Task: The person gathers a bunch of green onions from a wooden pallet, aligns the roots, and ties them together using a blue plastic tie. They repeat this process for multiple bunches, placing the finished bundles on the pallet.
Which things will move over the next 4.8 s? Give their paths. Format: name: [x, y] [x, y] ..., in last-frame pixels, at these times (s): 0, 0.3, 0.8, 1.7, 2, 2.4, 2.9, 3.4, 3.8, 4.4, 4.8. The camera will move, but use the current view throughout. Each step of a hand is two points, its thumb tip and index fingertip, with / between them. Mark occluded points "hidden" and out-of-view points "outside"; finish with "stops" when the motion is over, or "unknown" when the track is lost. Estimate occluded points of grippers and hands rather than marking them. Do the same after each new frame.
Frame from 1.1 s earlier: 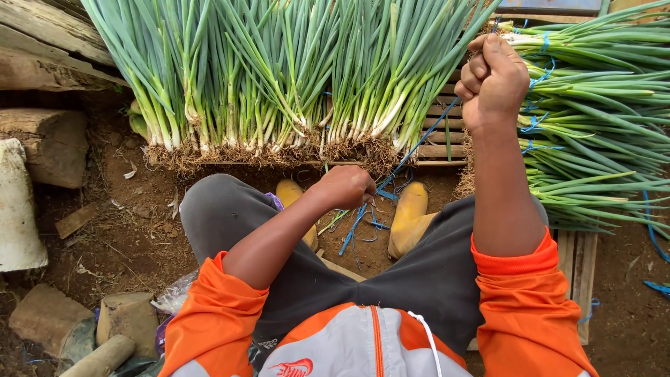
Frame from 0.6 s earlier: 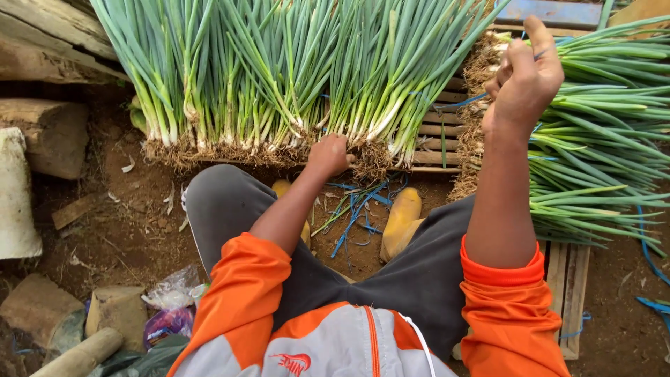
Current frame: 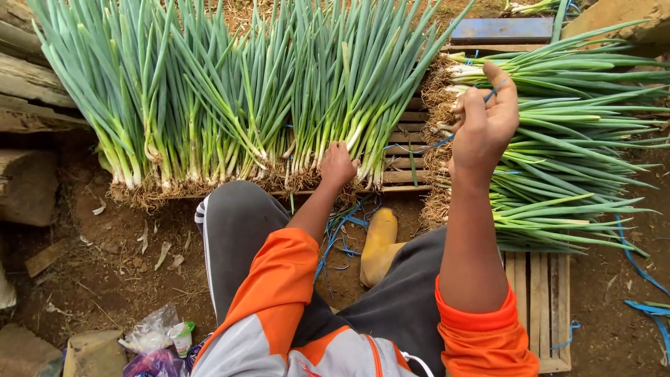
bunch of green onions: [374, 84] [370, 82] [368, 87] [278, 156] [239, 147] [210, 163] [196, 180] [244, 118] [265, 117] [258, 121] [249, 112]
blue plastic tie: [446, 139] [446, 138] [437, 142] hidden hidden hidden hidden [373, 135] [373, 137] [353, 161] [346, 162]
left hand: [356, 162]/[342, 147] [349, 159]/[337, 146] [350, 160]/[337, 148] [335, 195]/[334, 180] [329, 181]/[328, 177] [314, 170]/[308, 169] [311, 176]/[314, 175] [330, 154]/[334, 154] [340, 161]/[339, 161] [335, 165]/[331, 164] [334, 160]/[328, 162]
right hand: [472, 92]/[488, 63] [476, 92]/[488, 64] [467, 90]/[480, 62] [295, 174]/[315, 154] [292, 173]/[311, 162] [285, 174]/[303, 153] [348, 147]/[326, 144] [395, 111]/[363, 109] [390, 110]/[362, 124] [415, 118]/[386, 157] [358, 131]/[355, 152]

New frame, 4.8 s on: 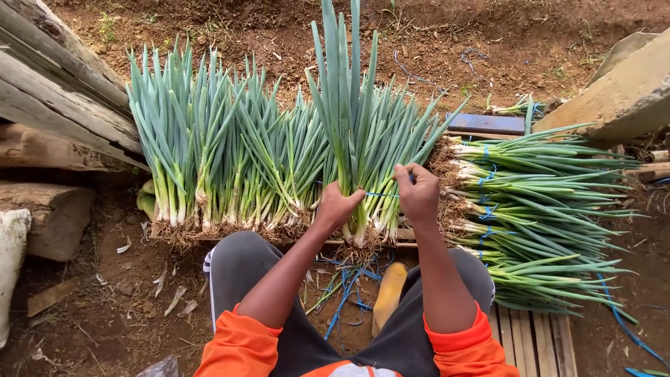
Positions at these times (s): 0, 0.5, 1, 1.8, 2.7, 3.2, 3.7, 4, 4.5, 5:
bunch of green onions: [347, 136] [353, 134] [336, 132] [278, 155] [267, 162] [282, 159] [279, 159] [277, 156] [298, 154] [305, 146]
blue plastic tie: [382, 195] [369, 194] [365, 199] [357, 207] [347, 192] [342, 183] [338, 182] [333, 180] stops
left hand: [369, 194]/[361, 196] [369, 191]/[359, 197] [368, 180]/[356, 193] [353, 175]/[350, 178] [335, 169]/[341, 171] [329, 164]/[345, 170] [320, 161]/[341, 167] [315, 160]/[338, 166] [313, 160]/[339, 171] [315, 160]/[339, 176]
right hand: [398, 168]/[394, 185] [374, 198]/[372, 198] [362, 198]/[361, 196] [351, 191]/[351, 190] [348, 201]/[343, 196] [344, 205]/[335, 195] [344, 205]/[343, 194] [340, 204]/[336, 195] [332, 212]/[327, 200] [329, 210]/[330, 191]

